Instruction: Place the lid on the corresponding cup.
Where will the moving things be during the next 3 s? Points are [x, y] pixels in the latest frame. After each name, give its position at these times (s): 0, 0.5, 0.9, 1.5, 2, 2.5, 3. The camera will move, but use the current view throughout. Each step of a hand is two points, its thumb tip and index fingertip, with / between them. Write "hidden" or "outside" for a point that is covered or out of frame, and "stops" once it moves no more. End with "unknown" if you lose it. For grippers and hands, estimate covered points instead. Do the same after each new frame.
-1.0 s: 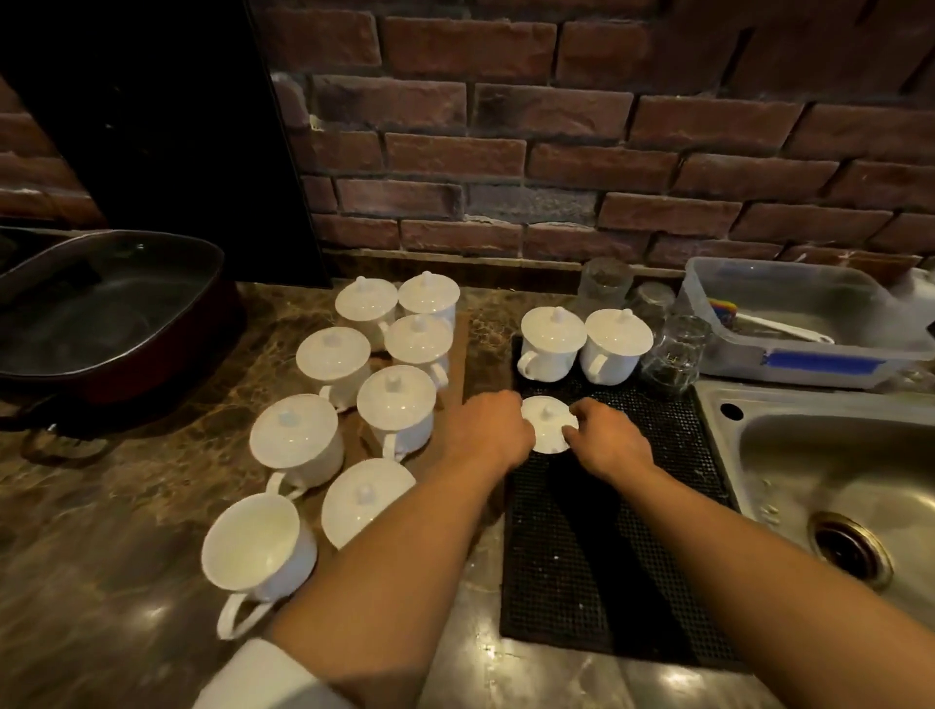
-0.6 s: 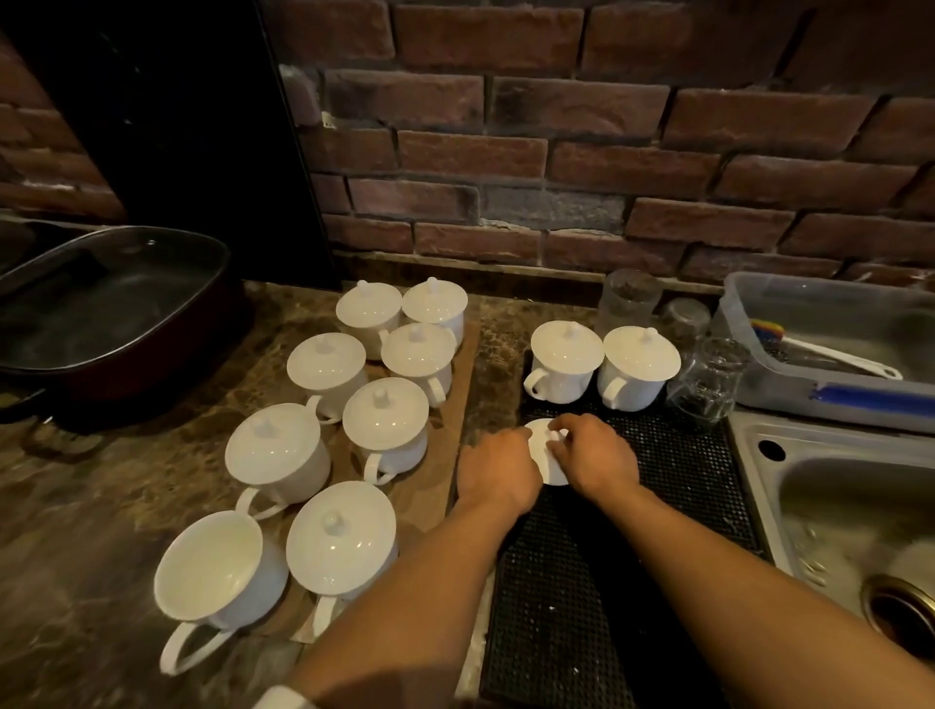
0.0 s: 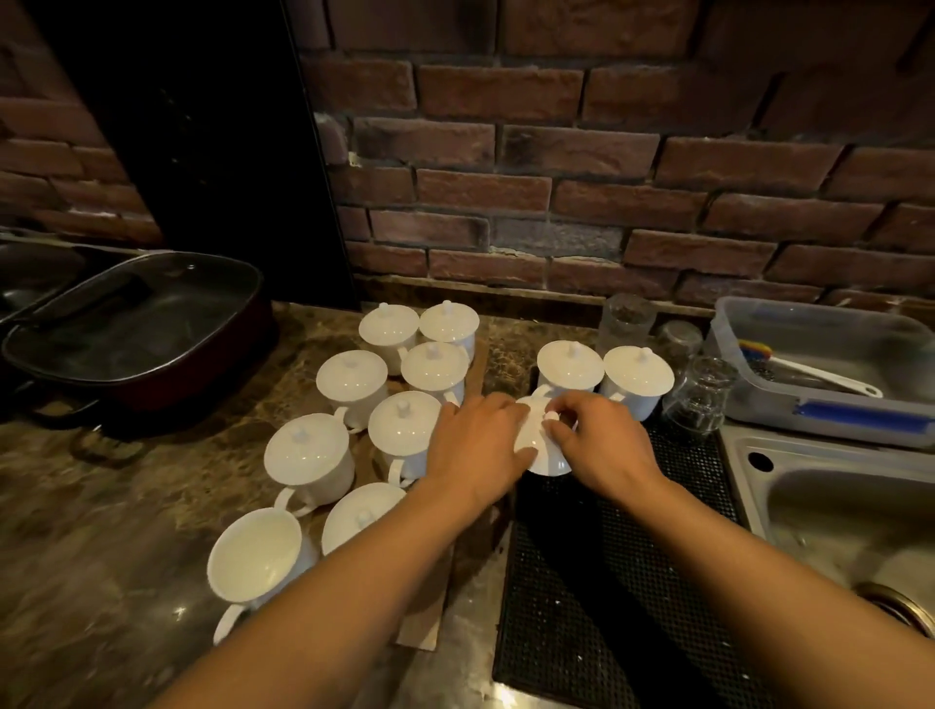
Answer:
white ceramic cup lid: [544, 436] [312, 438] [241, 525] [235, 556] stops
left hand: [535, 440]/[528, 402] [299, 467]/[294, 399] [233, 553]/[231, 487] [232, 593]/[228, 521] [232, 591]/[226, 519] [232, 592]/[230, 516] [242, 582]/[237, 521]
right hand: [546, 414]/[545, 408] [311, 403]/[318, 393] [229, 493]/[246, 482] [223, 537]/[239, 518] [225, 537]/[237, 515] [227, 538]/[243, 516] [230, 534]/[246, 516]

